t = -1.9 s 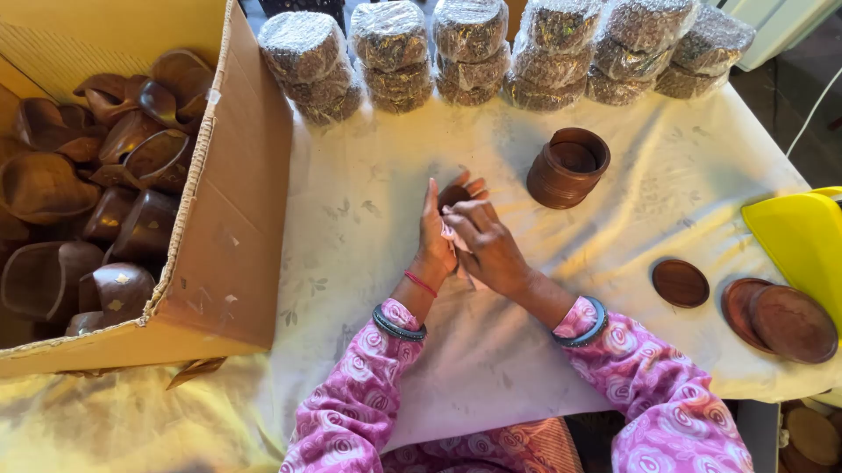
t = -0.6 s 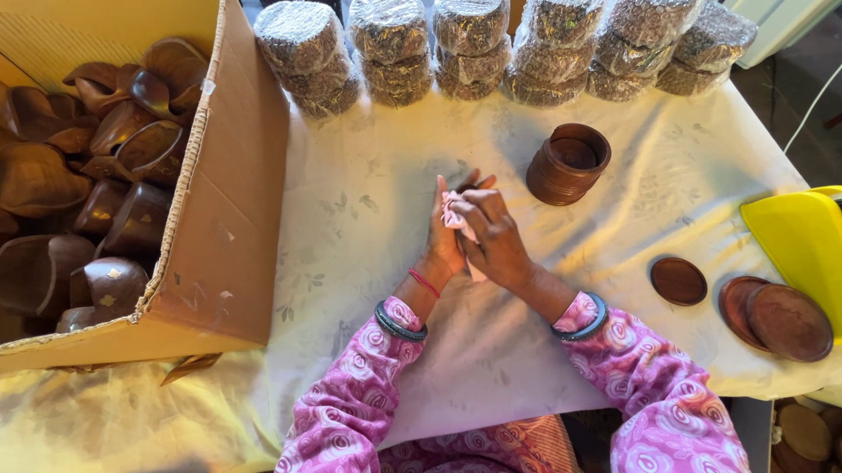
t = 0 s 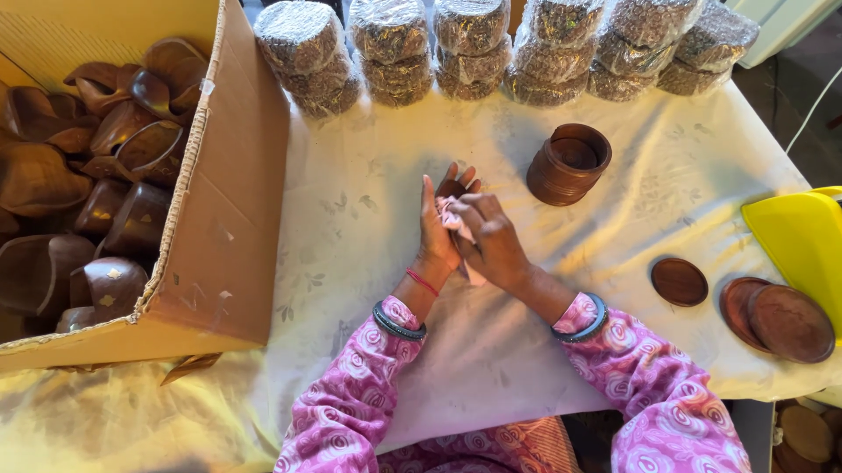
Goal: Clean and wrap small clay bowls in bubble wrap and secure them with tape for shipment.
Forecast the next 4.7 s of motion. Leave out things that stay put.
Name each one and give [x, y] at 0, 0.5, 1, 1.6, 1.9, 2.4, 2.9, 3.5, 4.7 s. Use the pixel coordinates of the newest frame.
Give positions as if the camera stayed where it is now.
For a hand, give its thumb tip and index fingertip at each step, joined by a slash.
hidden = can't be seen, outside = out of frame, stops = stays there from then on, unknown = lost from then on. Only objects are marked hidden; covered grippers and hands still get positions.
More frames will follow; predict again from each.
pink wiping cloth: [455, 223] [482, 199] [465, 212] [454, 222] [482, 194] [466, 220] [465, 226] [469, 214] [479, 201]
small round brown dish: [450, 192] [468, 214] [467, 231] [459, 198] [476, 224] [440, 201] [454, 197] [455, 220] [468, 221]
left hand: [423, 178]/[459, 165] [448, 183]/[487, 177] [452, 198]/[482, 192] [432, 181]/[469, 171] [465, 189]/[488, 185] [420, 180]/[438, 175] [431, 179]/[474, 173] [436, 184]/[466, 170] [452, 184]/[481, 181]
right hand: [462, 234]/[451, 204] [484, 204]/[482, 176] [470, 225]/[467, 194] [458, 234]/[450, 206] [485, 206]/[486, 177] [457, 215]/[471, 195] [457, 230]/[460, 197] [469, 211]/[472, 185] [481, 208]/[479, 178]

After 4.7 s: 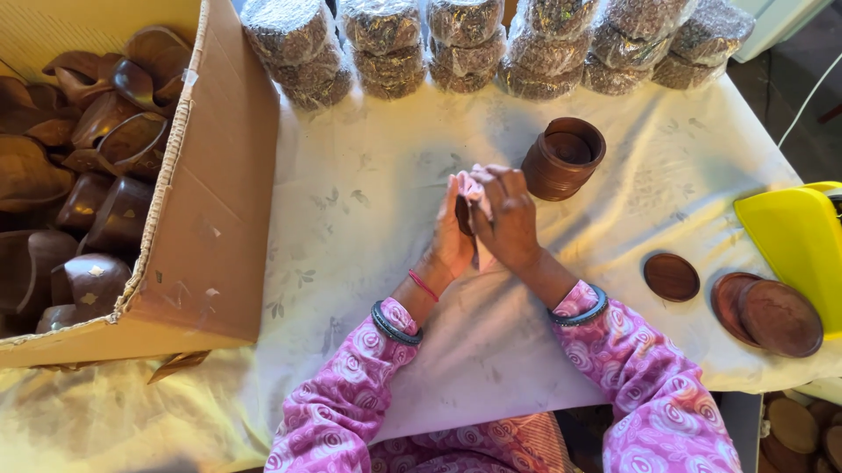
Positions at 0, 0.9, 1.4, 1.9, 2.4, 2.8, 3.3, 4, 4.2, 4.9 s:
pink wiping cloth: [474, 194] [475, 193] [462, 214] [473, 204] [462, 216] [458, 215] [480, 198] [476, 200] [474, 201] [482, 197]
small round brown dish: [463, 214] [458, 212] [434, 203] [457, 217] [447, 205] [439, 196] [465, 214] stops
left hand: [447, 178]/[476, 174] [449, 175]/[461, 197] [411, 176]/[432, 185] [450, 181]/[477, 168] [443, 176]/[478, 166] [425, 174]/[448, 158] [453, 178]/[477, 175] [452, 181]/[479, 172] [449, 180]/[471, 166] [456, 182]/[479, 170]
right hand: [476, 201]/[474, 171] [471, 189]/[477, 168] [455, 209]/[461, 190] [469, 201]/[475, 173] [459, 225]/[457, 193] [460, 224]/[456, 192] [479, 202]/[477, 175] [475, 207]/[472, 180] [473, 208]/[471, 179] [479, 200]/[478, 174]

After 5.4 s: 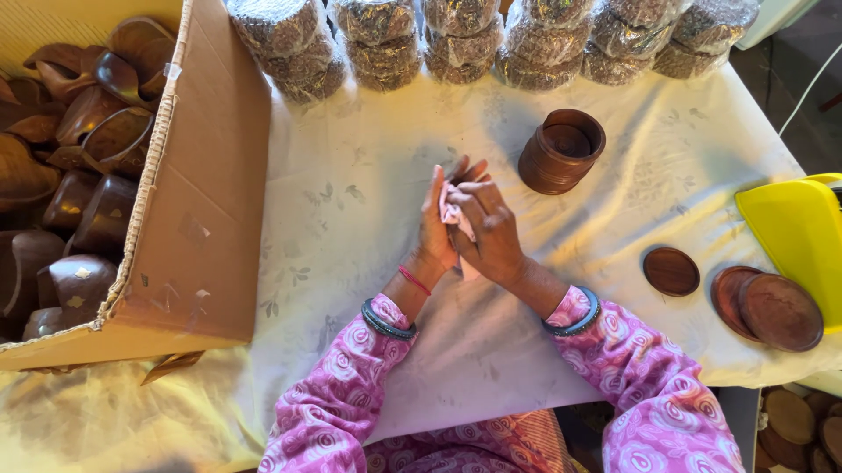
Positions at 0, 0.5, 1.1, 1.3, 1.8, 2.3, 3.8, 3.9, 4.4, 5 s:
pink wiping cloth: [457, 215] [456, 213] [480, 191] [471, 195] [462, 202] [480, 208] [480, 211] [482, 201] [472, 207] [459, 216]
small round brown dish: [455, 188] [437, 192] [467, 217] [454, 211] [444, 203] [453, 196] [455, 198] [457, 199] [457, 201] [460, 177]
left hand: [435, 170]/[468, 157] [422, 166]/[449, 148] [463, 176]/[478, 158] [450, 176]/[459, 152] [435, 170]/[438, 146] [456, 173]/[460, 186] [451, 177]/[456, 169] [451, 176]/[455, 174] [451, 172]/[470, 165] [438, 172]/[462, 153]
right hand: [455, 223]/[451, 193] [454, 218]/[453, 191] [477, 191]/[478, 166] [468, 197]/[468, 171] [466, 205]/[467, 177] [477, 184]/[478, 173] [473, 190]/[476, 178] [477, 184]/[482, 175] [467, 206]/[469, 178] [456, 221]/[455, 189]

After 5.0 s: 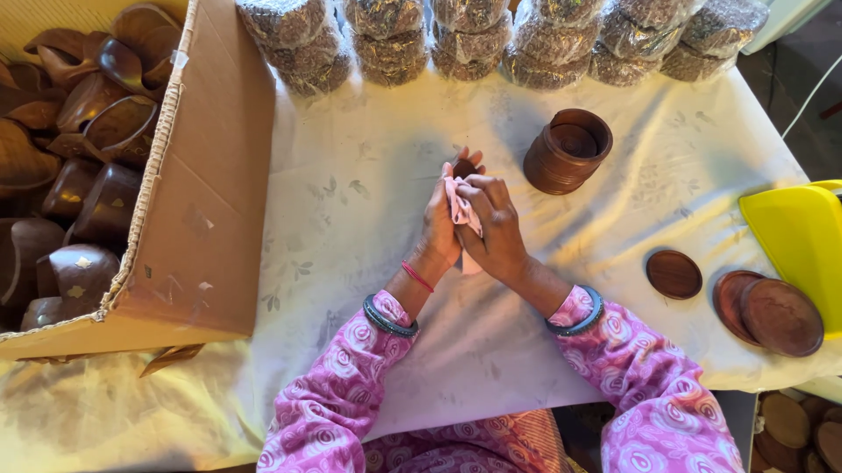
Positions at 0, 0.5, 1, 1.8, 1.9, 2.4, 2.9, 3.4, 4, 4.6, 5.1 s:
pink wiping cloth: [463, 213] [480, 188] [495, 176] [482, 240] [486, 243] [463, 182] [478, 188] [472, 188] [467, 195] [466, 197] [448, 227]
small round brown dish: [464, 173] [464, 197] [479, 197] [467, 174] [487, 160] [574, 135] [571, 140] stops
small round brown dish: [674, 275] [674, 275] [674, 275] [674, 275] [674, 275] [674, 275] [674, 275] [675, 284] [578, 199] [424, 197] [437, 191]
left hand: [443, 168]/[467, 150] [458, 172]/[473, 152] [475, 176]/[493, 158] [468, 151]/[466, 151] [487, 134]/[484, 131] [577, 109]/[574, 104] [620, 157]/[627, 145] [655, 305]/[705, 269] [602, 211]/[597, 204] [393, 167]/[428, 157] [409, 171]/[435, 153]
right hand: [460, 218]/[459, 186] [479, 198]/[480, 167] [494, 182]/[499, 159] [476, 203]/[482, 181] [476, 203]/[485, 177] [476, 196]/[484, 179] [471, 195]/[479, 180] [474, 199]/[479, 182] [455, 214]/[464, 177] [465, 198]/[474, 170] [447, 233]/[448, 205]

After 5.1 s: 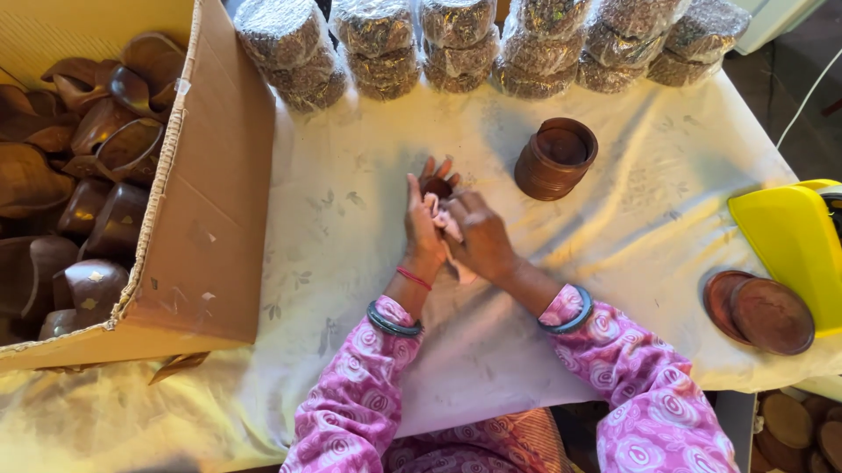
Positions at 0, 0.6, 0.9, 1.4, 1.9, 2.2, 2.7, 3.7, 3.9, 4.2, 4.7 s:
pink wiping cloth: [446, 226] [451, 220] [464, 199] [447, 208] [461, 214] [489, 189] [472, 199] [468, 194] [478, 190] [452, 219] [466, 204]
small round brown dish: [435, 193] [439, 191] [454, 208] [447, 202] [440, 196] [464, 189] [454, 194] [462, 210] [463, 214] [429, 190] hidden
left hand: [408, 174]/[433, 156] [413, 176]/[440, 156] [442, 178]/[477, 174] [430, 181]/[467, 165] [425, 172]/[430, 148] [452, 179]/[460, 176] [429, 171]/[454, 169] [445, 178]/[477, 174] [442, 175]/[461, 174] [408, 175]/[430, 180] [446, 178]/[475, 172]
right hand: [445, 232]/[445, 206] [450, 228]/[447, 200] [464, 206]/[468, 176] [452, 223]/[451, 192] [462, 194]/[450, 183] [493, 171]/[493, 171] [467, 200]/[475, 178] [467, 206]/[467, 169] [477, 180]/[487, 158] [447, 220]/[449, 190] [469, 195]/[471, 163]

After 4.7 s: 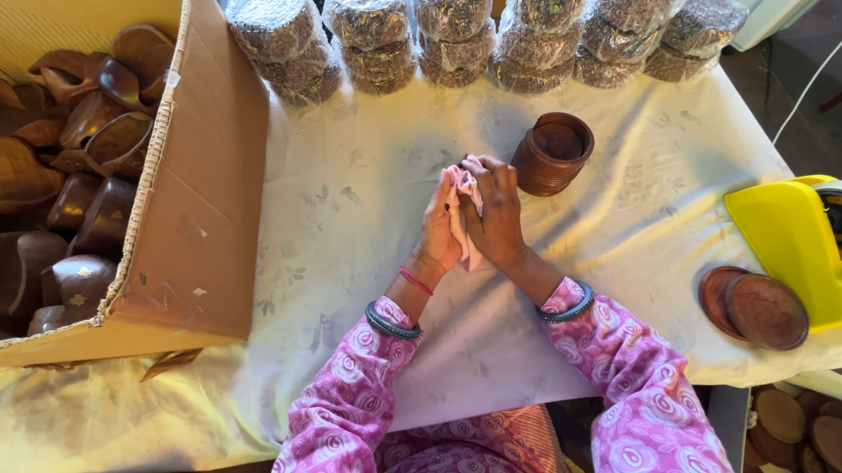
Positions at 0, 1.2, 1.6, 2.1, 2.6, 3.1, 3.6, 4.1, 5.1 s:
pink wiping cloth: [462, 201] [458, 206] [474, 200] [475, 199] [471, 201] [456, 203] [444, 205] [452, 217] [451, 223]
small round brown dish: hidden [442, 174] [448, 183] [456, 175] [452, 199] [443, 189] [434, 179] [437, 186] [434, 188]
left hand: [442, 175]/[470, 169] [433, 173]/[451, 159] [428, 171]/[451, 167] [437, 171]/[458, 167] [447, 172]/[467, 177] [432, 171]/[458, 156] [413, 171]/[438, 151] [418, 171]/[438, 151] [409, 173]/[437, 156]
right hand: [465, 192]/[466, 160] [460, 183]/[454, 179] [476, 176]/[479, 169] [479, 173]/[479, 171] [476, 179]/[479, 165] [459, 210]/[449, 178] [449, 220]/[437, 178] [453, 213]/[443, 178] [449, 219]/[439, 198]

